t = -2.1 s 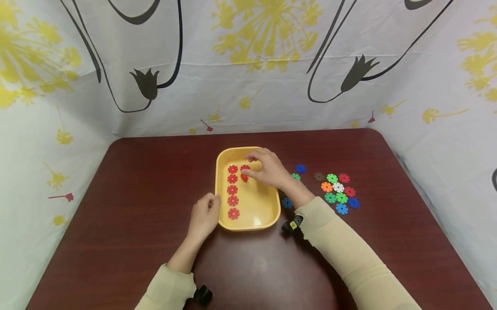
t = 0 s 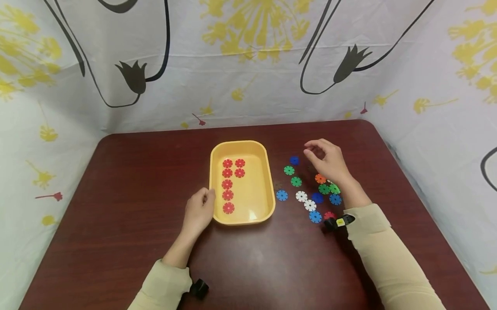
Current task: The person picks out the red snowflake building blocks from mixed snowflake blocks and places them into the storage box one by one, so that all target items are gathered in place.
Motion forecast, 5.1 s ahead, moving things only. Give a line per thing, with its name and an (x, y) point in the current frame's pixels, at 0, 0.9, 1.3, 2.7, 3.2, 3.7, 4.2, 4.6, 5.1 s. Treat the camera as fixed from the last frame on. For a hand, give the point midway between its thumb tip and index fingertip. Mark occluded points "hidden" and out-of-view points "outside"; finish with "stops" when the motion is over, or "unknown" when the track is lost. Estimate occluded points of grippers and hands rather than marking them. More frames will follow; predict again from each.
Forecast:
red snowflake block: (337, 170) (337, 170) (337, 170) (341, 166) (341, 165) (334, 160) (319, 159) (308, 159) (293, 158)
right hand: (310, 149) (335, 154) (340, 158) (346, 167) (344, 167) (336, 162) (321, 162) (311, 161) (296, 160)

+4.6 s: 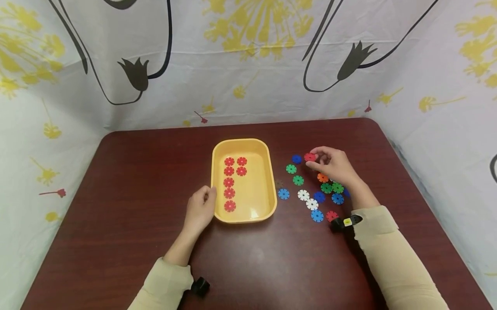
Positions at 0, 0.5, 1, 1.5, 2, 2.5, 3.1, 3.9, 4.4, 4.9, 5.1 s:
red snowflake block: (311, 158) (296, 156) (281, 158) (268, 160) (258, 161) (245, 164) (240, 173) (240, 181) stops
right hand: (314, 159) (298, 159) (284, 160) (271, 163) (260, 164) (247, 168) (244, 175) (259, 161) (285, 157) (305, 158) (312, 158)

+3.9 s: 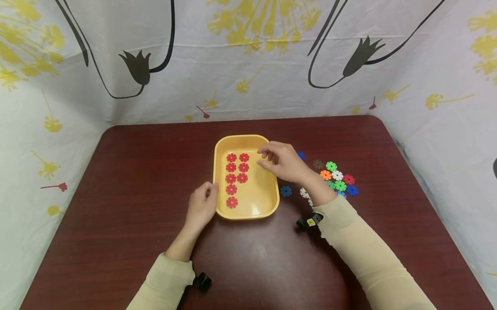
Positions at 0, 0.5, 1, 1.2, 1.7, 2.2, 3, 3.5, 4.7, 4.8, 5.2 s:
red snowflake block: (349, 179) (349, 179) (349, 179) (349, 179) (349, 179) (349, 179) (349, 179) (349, 178) (356, 176) (356, 175) (360, 177)
right hand: (262, 159) (288, 155) (308, 156) (315, 156) (331, 158) (341, 162) (354, 172) (356, 172) (358, 177) stops

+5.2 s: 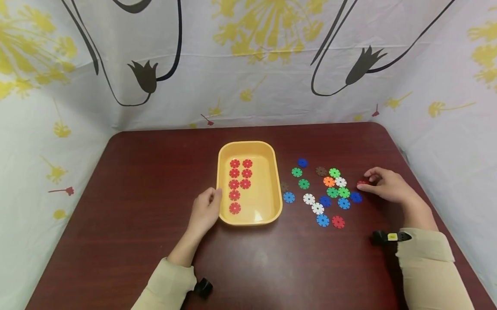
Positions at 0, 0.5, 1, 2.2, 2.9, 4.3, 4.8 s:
red snowflake block: (363, 183) (360, 181) (360, 180) (327, 170) (301, 171) (254, 181) (247, 186)
right hand: (365, 182) (364, 183) (362, 181) (330, 172) (302, 174) (255, 185) (249, 190)

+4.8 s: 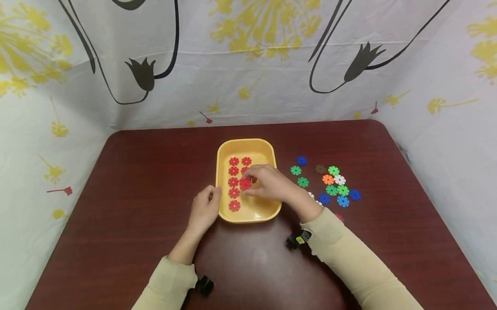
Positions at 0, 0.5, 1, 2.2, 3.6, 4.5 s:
right hand: (248, 188) (248, 183) (243, 191) (280, 172) (324, 188) (340, 215)

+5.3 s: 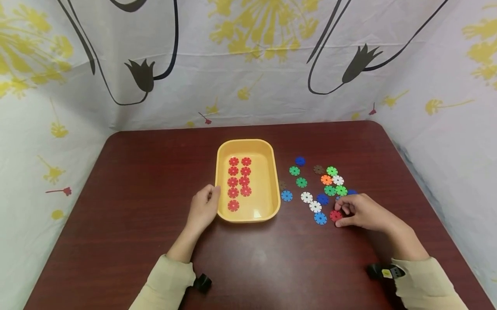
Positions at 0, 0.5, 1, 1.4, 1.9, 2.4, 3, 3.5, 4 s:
red snowflake block: (335, 216) (335, 212) (334, 210) (328, 200) (315, 190) (298, 187) (278, 186) (261, 188) (250, 191)
right hand: (341, 219) (338, 214) (335, 214) (330, 203) (317, 194) (300, 190) (281, 191) (265, 192) (254, 194)

